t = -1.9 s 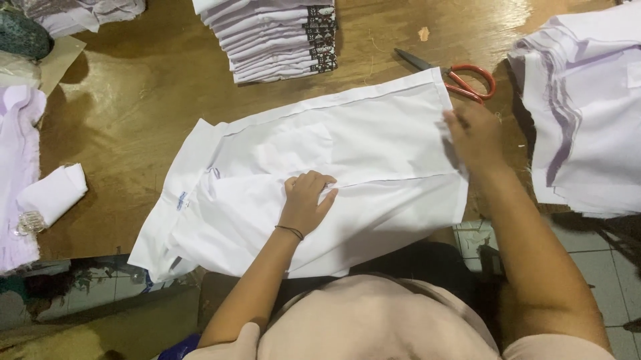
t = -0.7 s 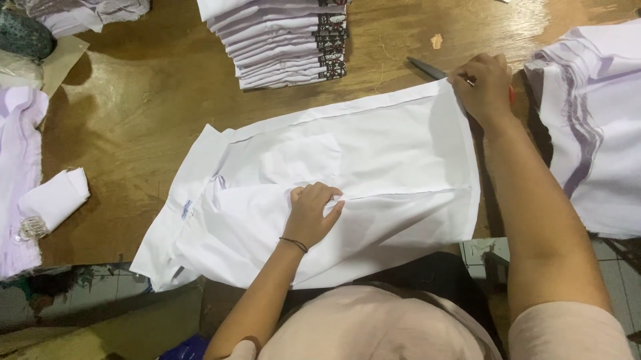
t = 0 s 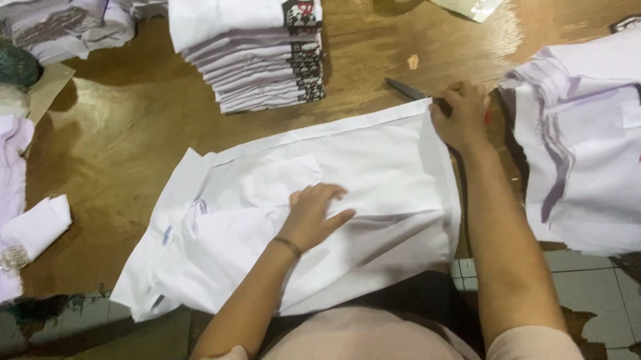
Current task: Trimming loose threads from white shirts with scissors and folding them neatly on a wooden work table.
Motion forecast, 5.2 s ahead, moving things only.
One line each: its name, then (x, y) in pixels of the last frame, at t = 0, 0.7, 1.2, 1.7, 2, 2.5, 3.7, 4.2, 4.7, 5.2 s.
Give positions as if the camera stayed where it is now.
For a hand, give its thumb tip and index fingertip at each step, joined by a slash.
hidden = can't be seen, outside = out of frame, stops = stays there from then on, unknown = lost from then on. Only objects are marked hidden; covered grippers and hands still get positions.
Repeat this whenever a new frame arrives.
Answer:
white collared shirt: (301, 210) (311, 188) (312, 187) (311, 188) (311, 189) (312, 187) (308, 192) stops
left hand: (356, 209)/(347, 191) (419, 102)/(417, 84) (418, 103)/(412, 73) (416, 104)/(414, 89) (417, 103)/(413, 91) (417, 101)/(415, 96) stops
right hand: (433, 110)/(439, 102) (422, 102)/(423, 93) (422, 100)/(420, 98) (426, 96)/(426, 95) (423, 100)/(425, 99) (426, 97)/(426, 99) (423, 99)/(429, 102) (429, 99)/(430, 97) (423, 102)/(427, 103) (428, 97)/(432, 100)

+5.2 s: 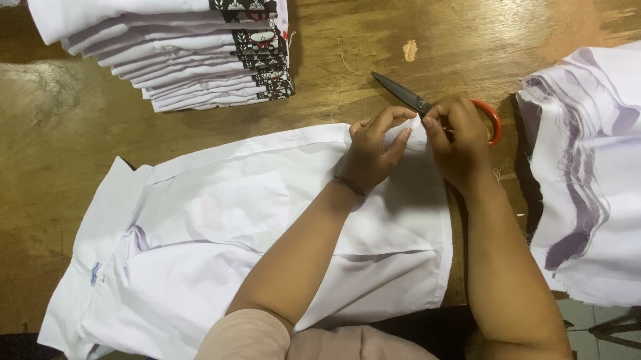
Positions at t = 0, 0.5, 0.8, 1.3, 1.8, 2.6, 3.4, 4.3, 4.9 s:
red-handled scissors: (433, 110) (433, 110) (433, 110) (433, 110) (433, 110) (433, 110) (439, 103) (459, 133) (459, 137)
left hand: (410, 130)/(413, 117) (417, 133)/(418, 118) (411, 126)/(412, 124) (401, 117)/(401, 119) (394, 115)/(394, 120) (405, 123)/(393, 112) (400, 120)/(400, 118) (389, 114)/(392, 112) (385, 114)/(391, 112)
right hand: (424, 116)/(429, 119) (428, 115)/(430, 120) (425, 117)/(427, 120) (420, 124)/(421, 122) (423, 122)/(424, 121) (445, 113)/(453, 112) (444, 121)/(456, 106) (463, 162)/(475, 130) (467, 164)/(478, 136)

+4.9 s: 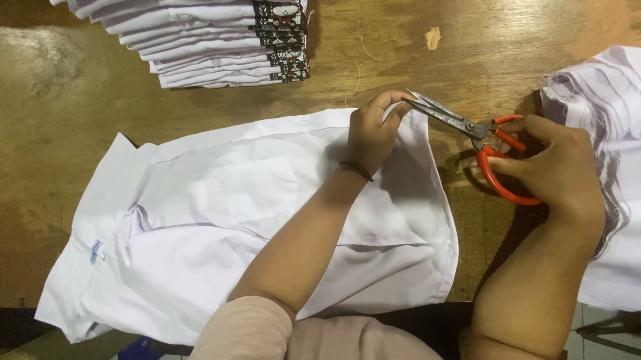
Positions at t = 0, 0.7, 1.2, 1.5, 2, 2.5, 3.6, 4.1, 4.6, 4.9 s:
white collared shirt: (265, 227) (266, 227) (267, 226) (267, 226) (270, 226) (275, 235) (270, 271) (277, 278) (276, 280) (277, 273)
red-handled scissors: (480, 132) (481, 136) (491, 107) (476, 102) (464, 103) (471, 107) (493, 146) stops
left hand: (406, 104)/(412, 102) (409, 104)/(407, 103) (415, 105)/(412, 90) (422, 112)/(415, 91) (431, 119)/(437, 109) (420, 107)/(438, 96) (451, 279)/(446, 258) (441, 261)/(441, 259) (453, 275)/(453, 269) (448, 262)/(446, 260)
right hand: (486, 161)/(500, 133) (489, 162)/(503, 137) (484, 134)/(513, 115) (473, 128)/(496, 114) (460, 127)/(483, 115) (473, 116)/(490, 106) (458, 273)/(478, 234) (463, 282)/(482, 250) (464, 283)/(477, 255) (467, 282)/(477, 256)

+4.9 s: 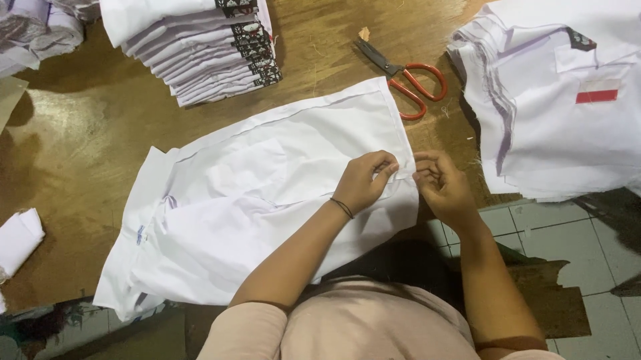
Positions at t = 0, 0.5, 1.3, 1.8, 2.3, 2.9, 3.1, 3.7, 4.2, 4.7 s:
red-handled scissors: (399, 72) (396, 72) (426, 74) (468, 193) (471, 202) (470, 206) (467, 204) (459, 198) stops
left hand: (397, 165)/(397, 167) (402, 173)/(398, 159) (406, 174)/(401, 164) (383, 165)/(393, 155) (400, 165)/(402, 164) (401, 155)/(409, 162) (403, 152)/(413, 157) (404, 145)/(407, 149) (397, 148)/(404, 151) (394, 147)/(402, 150)
right hand: (414, 175)/(414, 153) (415, 100)/(423, 86) (435, 100)/(438, 87) (472, 217)/(489, 192) (472, 227)/(492, 207) (471, 228)/(489, 208) (467, 225)/(484, 205) (461, 217)/(475, 198) (461, 218)/(474, 204) (467, 218)/(479, 200)

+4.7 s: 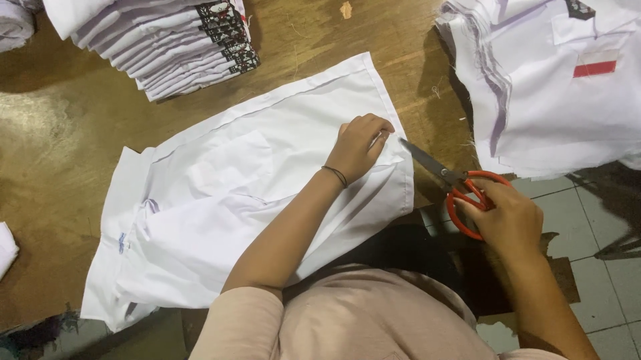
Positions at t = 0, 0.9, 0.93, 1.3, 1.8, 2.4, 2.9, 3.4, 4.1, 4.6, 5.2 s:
white collared shirt: (262, 190) (264, 190) (264, 190) (263, 190) (267, 190) (267, 193) (245, 204) (222, 217) (283, 195) (222, 181) (270, 180)
red-handled scissors: (455, 180) (465, 169) (464, 169) (465, 167) (452, 149) (449, 138) (451, 144) (433, 188) stops
left hand: (383, 134)/(392, 136) (391, 126)/(392, 131) (395, 131)/(395, 134) (392, 136)/(393, 140) (390, 152)/(400, 147) (386, 165)/(389, 152) (335, 156)/(334, 143) (284, 161)/(283, 155) (142, 245)/(109, 229) outside (127, 205)/(110, 179)
right hand: (460, 203)/(472, 184) (465, 190)/(479, 178) (464, 190)/(479, 179) (464, 189)/(477, 177) (450, 169)/(468, 157) (443, 158)/(468, 142) (440, 164)/(456, 149) (361, 209)/(365, 215) (425, 91)/(431, 102) (438, 35)/(422, 32) (397, 110)/(407, 96)

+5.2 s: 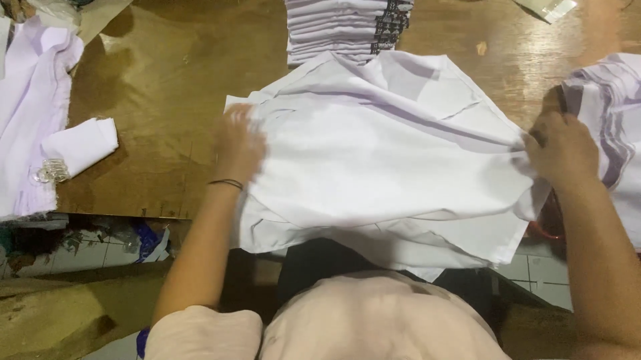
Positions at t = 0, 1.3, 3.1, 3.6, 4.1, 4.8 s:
white collared shirt: (386, 162) (378, 158) (383, 140) (380, 150) (385, 152) (380, 150)
left hand: (257, 139)/(253, 112) (323, 199)/(321, 196) (207, 92)/(189, 89) (299, 167)/(297, 163) (284, 169)/(287, 151) (246, 158)/(257, 144)
right hand: (521, 141)/(531, 133) (465, 107)/(469, 104) (567, 77)/(565, 83) (461, 186)/(462, 172) (490, 182)/(493, 183) (493, 183)/(496, 179)

